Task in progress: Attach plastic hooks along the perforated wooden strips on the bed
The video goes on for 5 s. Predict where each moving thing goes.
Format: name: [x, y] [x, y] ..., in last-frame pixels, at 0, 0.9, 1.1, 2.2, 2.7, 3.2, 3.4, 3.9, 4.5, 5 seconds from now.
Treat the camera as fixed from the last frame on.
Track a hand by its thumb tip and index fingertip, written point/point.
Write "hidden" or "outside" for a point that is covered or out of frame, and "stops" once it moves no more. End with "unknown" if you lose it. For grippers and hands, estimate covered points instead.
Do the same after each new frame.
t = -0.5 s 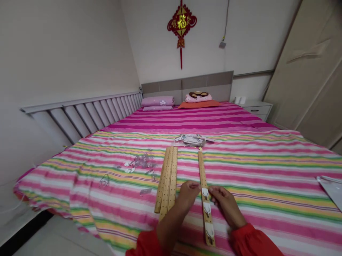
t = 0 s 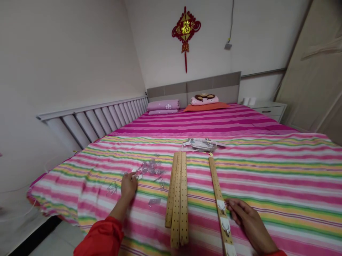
white plastic hook: [134, 176] [170, 198] [197, 214] [234, 238] [241, 250] [241, 242] [239, 243] [234, 238] [238, 248] [236, 242]
left hand: [136, 176]/[138, 174] [165, 199]/[165, 195] [189, 210]/[190, 207] [227, 245]/[225, 240] outside outside/[239, 252] [237, 255]/[236, 244] [225, 246]/[229, 237] [226, 249]/[231, 246] [233, 239]/[228, 240]
right hand: [229, 200]/[226, 200] [230, 201]/[228, 201] [228, 215]/[225, 209] [245, 248]/[242, 243] [247, 244]/[245, 250] [248, 242]/[245, 243] [244, 243]/[243, 247] outside/[236, 251] [253, 252]/[243, 241] outside/[242, 236]

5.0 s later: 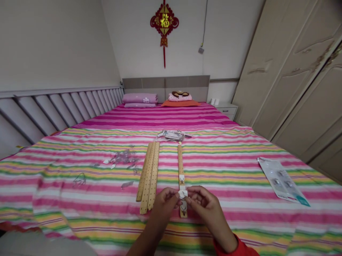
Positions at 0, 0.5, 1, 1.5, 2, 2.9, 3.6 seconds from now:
white plastic hook: [183, 193] [184, 194] [185, 194] [183, 190] [183, 188] [182, 166] [181, 168]
left hand: [181, 193]/[180, 196] [186, 198]/[183, 201] [178, 202]/[184, 196] [181, 195]/[186, 195] [182, 188]/[183, 193] [177, 161]/[177, 160] [181, 166]/[179, 168]
right hand: [186, 199]/[187, 190] [183, 203]/[176, 194] [187, 197]/[184, 200] [187, 195]/[185, 197] [189, 190]/[187, 190] [184, 164]/[185, 167] [183, 166]/[185, 169]

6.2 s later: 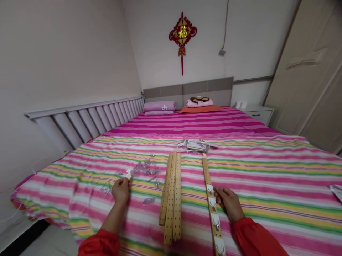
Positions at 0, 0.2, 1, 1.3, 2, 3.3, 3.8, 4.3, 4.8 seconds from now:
white plastic hook: [129, 177] [127, 178] [138, 185] [138, 189] [128, 187] [146, 185] [183, 195] [216, 205] [218, 204]
right hand: [215, 185]/[216, 193] [215, 185]/[216, 193] [157, 189]/[156, 189] [150, 189]/[149, 189] [149, 187]/[146, 187] [160, 180]/[156, 179] [189, 193]/[186, 192] [212, 195]/[213, 199] [219, 206]/[210, 203]

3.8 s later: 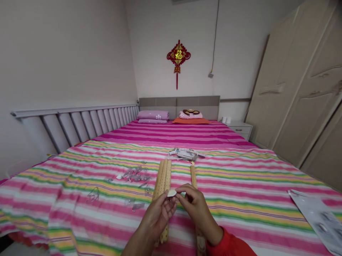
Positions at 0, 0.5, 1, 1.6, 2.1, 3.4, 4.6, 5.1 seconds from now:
perforated wooden strip with hooks: [194, 182] [194, 182] [194, 182] [194, 182] [194, 182] [194, 182] [201, 210] [203, 236]
white plastic hook: [197, 207] [197, 207] [197, 207] [197, 207] [197, 207] [197, 207] [198, 214] [201, 237]
white plastic hook: [196, 194] [196, 194] [196, 194] [196, 194] [196, 194] [196, 194] [196, 200] [199, 217]
white plastic hook: [172, 193] [194, 198] [196, 199] [198, 195] [200, 188] [196, 182] [196, 188] [196, 203]
left hand: [169, 193]/[169, 193] [194, 199]/[192, 200] [197, 202]/[195, 198] [196, 204]/[195, 200] [196, 188]/[197, 187] [192, 181]/[192, 181] unknown
right hand: [178, 194]/[174, 193] [196, 194]/[197, 200] [201, 205]/[194, 203] [201, 198]/[201, 199] [203, 185]/[203, 190] [197, 180]/[200, 184] [197, 186]/[196, 190] [199, 202]/[197, 206]

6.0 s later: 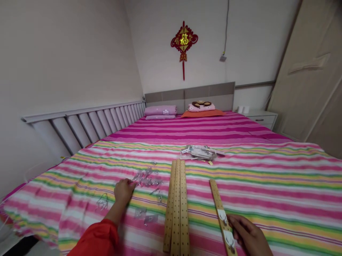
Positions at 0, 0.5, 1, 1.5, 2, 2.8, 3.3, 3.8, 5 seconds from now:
perforated wooden strip with hooks: [231, 246] [232, 253] outside stops
white plastic hook: [134, 183] [124, 179] [176, 211] [234, 240] [247, 251] outside outside outside outside
left hand: [135, 182]/[131, 183] [128, 181]/[127, 189] [176, 223]/[173, 226] outside outside outside outside/[231, 253] [233, 254]/[225, 250] outside
right hand: [229, 217]/[226, 220] [230, 218]/[227, 219] [230, 220]/[227, 221] [244, 238]/[235, 235] outside/[235, 232] [256, 255]/[248, 251] outside outside/[242, 252] outside

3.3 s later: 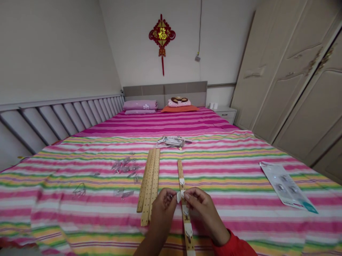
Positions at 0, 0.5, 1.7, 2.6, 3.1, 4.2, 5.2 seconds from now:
white plastic hook: [179, 196] [178, 197] [183, 198] [182, 202] [183, 194] [182, 168] [181, 172]
left hand: [179, 195]/[177, 196] [178, 195]/[175, 196] [179, 199]/[176, 200] [179, 205]/[181, 205] [183, 194]/[180, 197] [183, 167]/[180, 168] [180, 171]/[179, 171]
right hand: [185, 194]/[185, 196] [179, 205]/[183, 193] [188, 196]/[188, 200] [191, 204]/[182, 205] [187, 192]/[185, 185] [183, 166]/[185, 168] [182, 169]/[184, 172]

